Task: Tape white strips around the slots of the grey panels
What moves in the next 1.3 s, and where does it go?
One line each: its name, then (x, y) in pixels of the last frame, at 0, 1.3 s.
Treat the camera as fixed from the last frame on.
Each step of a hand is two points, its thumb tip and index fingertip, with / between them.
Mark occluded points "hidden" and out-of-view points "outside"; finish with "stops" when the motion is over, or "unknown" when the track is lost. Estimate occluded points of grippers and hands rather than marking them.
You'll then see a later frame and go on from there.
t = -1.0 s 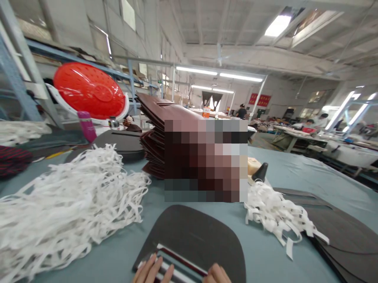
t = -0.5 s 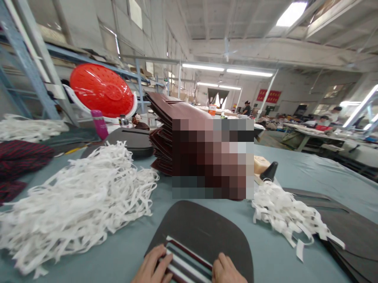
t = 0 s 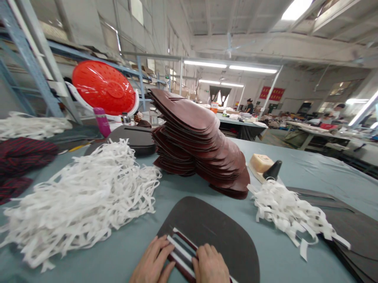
grey slotted panel: (208, 244) (208, 253)

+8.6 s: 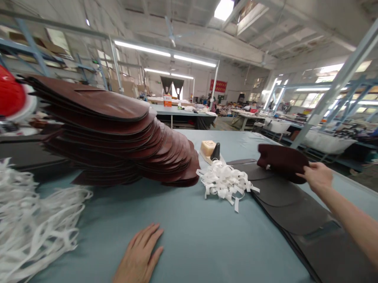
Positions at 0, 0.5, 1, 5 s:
grey slotted panel: (283, 163) (337, 157) outside (148, 272)
left hand: (160, 249)/(163, 231) (163, 248)/(164, 234) (128, 251)/(137, 247) (100, 280)/(121, 262)
right hand: (320, 158)/(314, 158) (365, 175)/(372, 172) (192, 268)/(191, 258) (200, 246)/(189, 246)

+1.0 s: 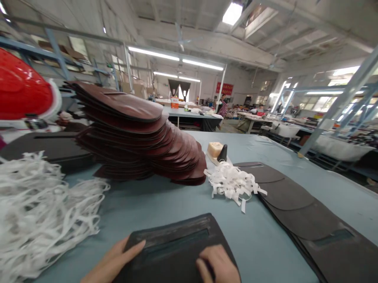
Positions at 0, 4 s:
grey slotted panel: (174, 258) (168, 253)
left hand: (147, 237)/(153, 235) (119, 263)/(136, 249)
right hand: (203, 258)/(201, 250) (209, 240)/(199, 239)

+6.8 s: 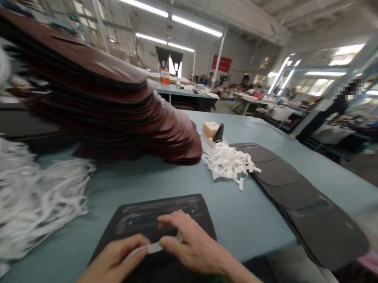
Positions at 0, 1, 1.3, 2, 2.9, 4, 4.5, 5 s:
grey slotted panel: (155, 240) (155, 240) (155, 240) (155, 240) (155, 240) (155, 240) (155, 240) (122, 272)
wide white tape strip: (154, 248) outside (169, 228) (172, 218) (169, 219) (159, 217) (170, 218) (168, 218)
right hand: (167, 239)/(161, 229) (191, 261)/(194, 279) (201, 220)/(205, 228) (202, 210)/(207, 217) (205, 211)/(208, 212) (167, 209)/(168, 212) (143, 218)/(135, 216) (155, 222)/(150, 222)

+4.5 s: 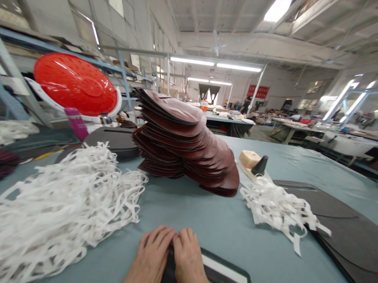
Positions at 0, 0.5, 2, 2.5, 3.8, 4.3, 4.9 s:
grey slotted panel: (186, 274) outside outside outside (167, 281) (172, 277) outside
wide white tape strip: (206, 260) (206, 259) (195, 255) (211, 271) (206, 265) (204, 265) (199, 267)
left hand: (163, 248)/(176, 231) (166, 251)/(177, 237) (155, 244)/(164, 232) (156, 244)/(162, 244) (164, 234)/(168, 238) (157, 245)/(171, 239) (159, 254)/(176, 245)
right hand: (179, 246)/(173, 241) (191, 258)/(185, 255) outside/(228, 279) (172, 235)/(172, 239) (176, 238)/(171, 242) (176, 248)/(168, 243) outside/(208, 272)

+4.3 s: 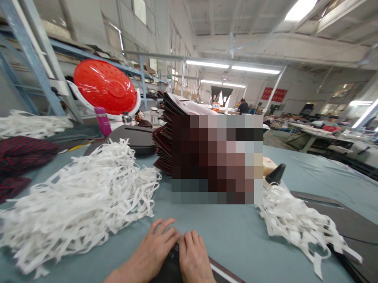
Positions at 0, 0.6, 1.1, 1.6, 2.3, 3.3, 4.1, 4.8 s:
grey slotted panel: (183, 275) outside outside outside stops
wide white tape strip: (214, 269) (209, 270) (210, 271) (208, 254) stops
narrow white tape strip: hidden hidden hidden hidden (190, 211) outside (200, 279) (201, 278)
left hand: (170, 241)/(183, 238) (172, 251)/(188, 244) (178, 259)/(190, 247) (155, 228)/(164, 215) (147, 210)/(148, 204) outside (163, 251)/(165, 255) (166, 252)/(170, 252)
right hand: (187, 247)/(180, 241) outside/(219, 277) outside (208, 253)/(211, 252) (194, 207)/(194, 210) outside outside outside

